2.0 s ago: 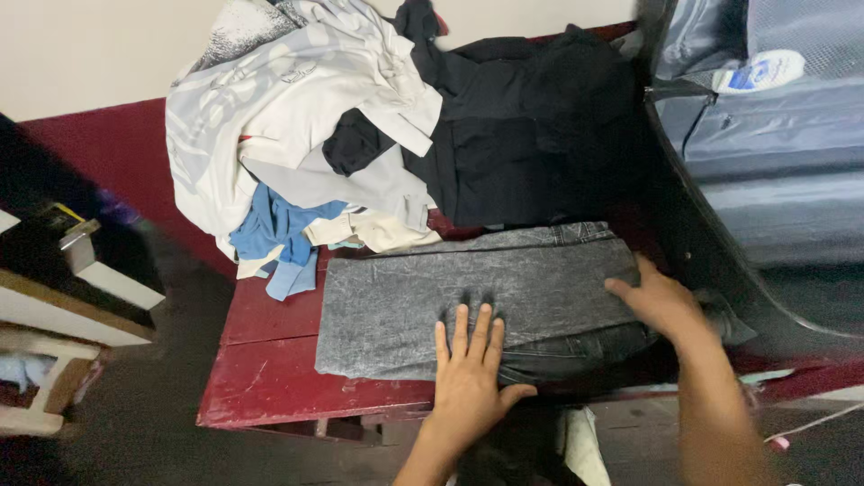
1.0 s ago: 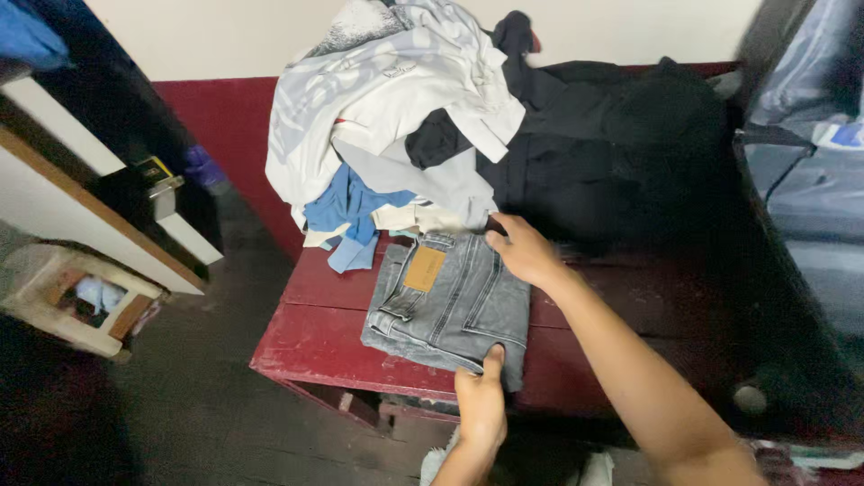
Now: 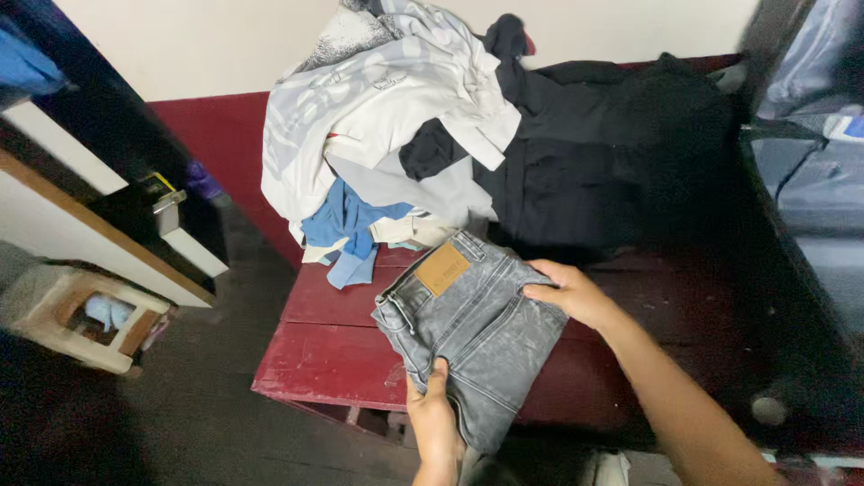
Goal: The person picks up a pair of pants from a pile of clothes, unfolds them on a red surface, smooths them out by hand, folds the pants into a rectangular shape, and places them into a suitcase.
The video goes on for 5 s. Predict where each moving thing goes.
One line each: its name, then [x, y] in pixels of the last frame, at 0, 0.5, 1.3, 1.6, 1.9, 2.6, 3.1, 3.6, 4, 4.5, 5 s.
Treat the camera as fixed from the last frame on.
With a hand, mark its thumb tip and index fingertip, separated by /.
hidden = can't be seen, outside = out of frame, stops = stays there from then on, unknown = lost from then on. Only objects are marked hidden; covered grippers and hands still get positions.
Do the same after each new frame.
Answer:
gray denim jeans: [473, 335] [508, 340] [499, 341] [496, 338] [496, 334] [493, 337] [494, 339] [496, 330] [501, 332] stops
left hand: [441, 361]/[429, 340] [444, 317]/[427, 295] [483, 305]/[465, 270] [483, 320]/[458, 281] [494, 370]/[477, 327] [503, 310]/[494, 274] [507, 304]/[489, 268] [479, 291]/[462, 257] [505, 320]/[497, 282] [521, 332]/[503, 292] [485, 303]/[461, 267]
right hand: [522, 292]/[510, 274] [569, 329]/[577, 308] [494, 325]/[501, 285] [496, 314]/[503, 276] [501, 314]/[504, 276] [508, 310]/[515, 270] [509, 305]/[525, 268] [520, 307]/[539, 269] [516, 310]/[528, 271] stops

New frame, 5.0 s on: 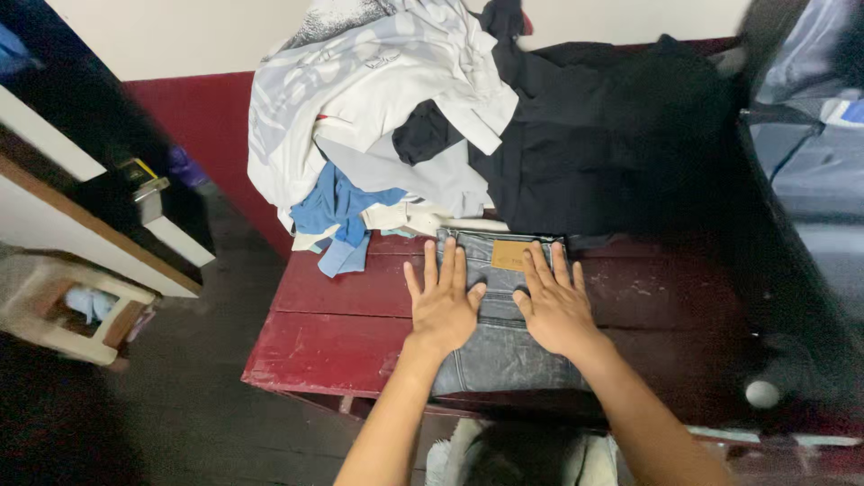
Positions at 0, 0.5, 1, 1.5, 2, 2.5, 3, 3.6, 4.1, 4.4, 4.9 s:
left hand: [482, 288]/[458, 252] [500, 306]/[487, 266] [489, 287]/[473, 250] [487, 286]/[471, 250] [492, 290]/[473, 252] [496, 280]/[475, 239] [533, 356]/[507, 302] [551, 362]/[515, 305] [481, 293]/[458, 259] [476, 304]/[455, 263] [475, 303]/[454, 263]
right hand: [517, 292]/[529, 252] [519, 295]/[529, 255] [500, 326]/[500, 280] [489, 358]/[508, 306] [510, 293]/[521, 250] [516, 291]/[524, 250] [518, 289]/[523, 250] [520, 290]/[522, 251] [506, 306]/[517, 267] [480, 371]/[485, 314] [496, 288]/[514, 235]

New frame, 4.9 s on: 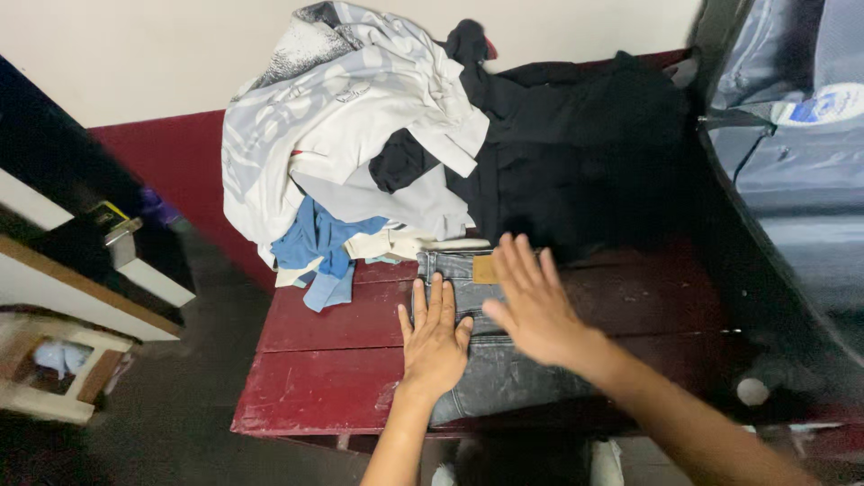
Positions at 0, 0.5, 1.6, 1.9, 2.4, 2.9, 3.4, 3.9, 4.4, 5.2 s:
gray denim jeans: [497, 337] [497, 338] [507, 341] [502, 338] [510, 335] [514, 344] [506, 344] [508, 342] [508, 337] [502, 334]
left hand: [467, 322]/[443, 283] [470, 323]/[447, 283] [545, 353]/[529, 294] [511, 274]/[483, 238] [532, 274]/[507, 242] [510, 314]/[489, 270] [539, 377]/[523, 323] [516, 304]/[488, 259] [509, 279]/[480, 249] [528, 370]/[497, 325]
right hand: [487, 305]/[500, 252] [499, 316]/[503, 272] [519, 330]/[525, 283] [520, 321]/[527, 282] [523, 318]/[528, 279] [525, 322]/[532, 281] [525, 322]/[531, 282] [523, 320]/[528, 278] [520, 307]/[526, 267] [527, 350]/[542, 306]

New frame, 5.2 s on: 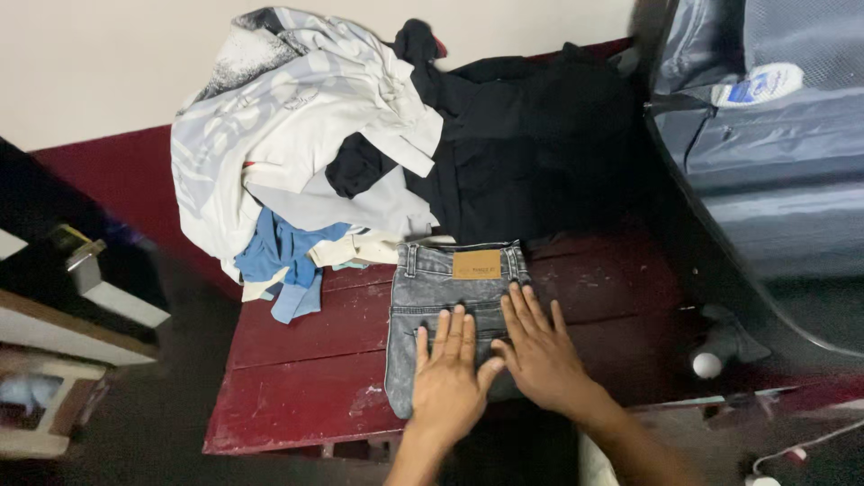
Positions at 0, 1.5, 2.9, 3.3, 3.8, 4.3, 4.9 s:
left hand: [498, 363]/[467, 320] [438, 323]/[420, 286] [484, 285]/[463, 247] [460, 292]/[440, 259] [460, 291]/[441, 258] [482, 305]/[466, 274] [431, 351]/[411, 324]
right hand: [498, 343]/[511, 298] [500, 317]/[510, 270] [482, 297]/[480, 260] [475, 283]/[484, 233] [486, 285]/[495, 228] [484, 332]/[483, 295] [487, 329]/[490, 293]

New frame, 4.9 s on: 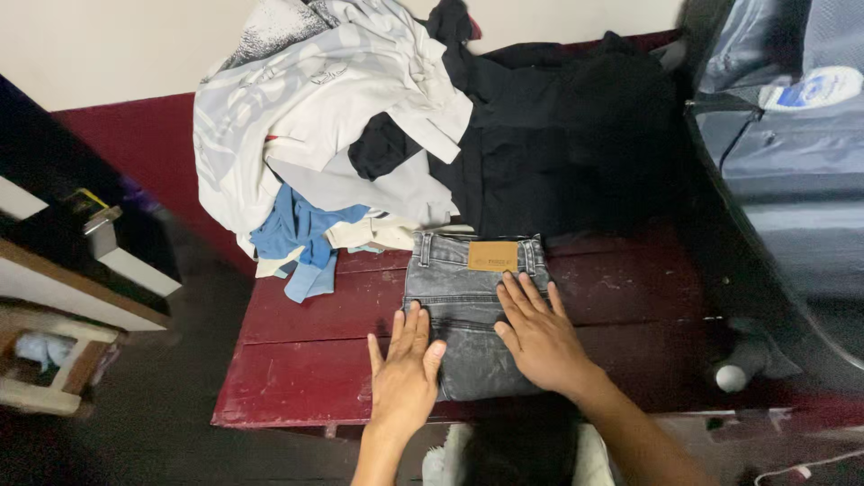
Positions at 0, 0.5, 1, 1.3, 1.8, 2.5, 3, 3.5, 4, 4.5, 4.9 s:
gray denim jeans: [481, 319] [481, 321] [486, 314] [477, 316] [477, 323] [477, 329] [476, 330] [483, 331] [484, 341] [566, 339] [810, 290]
left hand: [439, 343]/[420, 313] [538, 391]/[506, 332] [454, 322]/[423, 290] [523, 365]/[498, 313] [449, 283]/[431, 244] [471, 300]/[450, 257] [459, 298]/[449, 261] [425, 289]/[377, 263] [431, 290]/[431, 285] [486, 275]/[490, 265] [711, 201]/[707, 209]
right hand: [498, 325]/[503, 287] [505, 329]/[504, 288] [502, 329]/[504, 290] [506, 338]/[503, 292] [502, 330]/[504, 291] [503, 327]/[509, 288] [505, 325]/[510, 290] [543, 304]/[563, 282] [539, 312]/[559, 291] [645, 289]/[642, 282] outside

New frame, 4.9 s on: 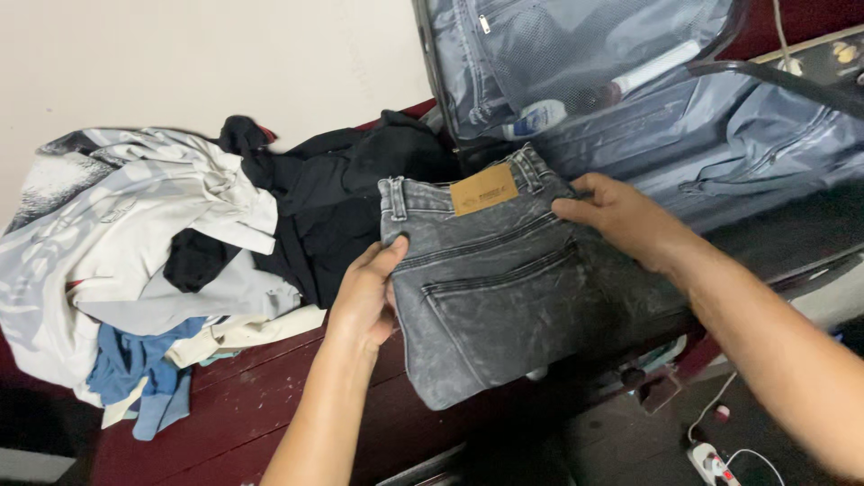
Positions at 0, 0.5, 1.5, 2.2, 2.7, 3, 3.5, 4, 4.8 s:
gray denim jeans: [502, 277] [639, 206] [587, 213] [583, 205] [589, 203] [583, 201] [584, 199] [580, 205] [580, 194]
left hand: [403, 238]/[413, 242] [560, 170]/[558, 175] [528, 216]/[520, 191] [583, 265]/[549, 217] [563, 273]/[552, 214] [549, 256]/[550, 220] [535, 212]/[526, 186] [539, 214]/[518, 185] [539, 218]/[542, 208]
right hand: [555, 204]/[552, 203] [677, 152]/[681, 152] [610, 178]/[615, 173] [609, 182]/[616, 172] [610, 190]/[605, 167] [607, 186]/[600, 164] [605, 173]/[597, 149] [606, 195]/[619, 170] [586, 190]/[569, 168]

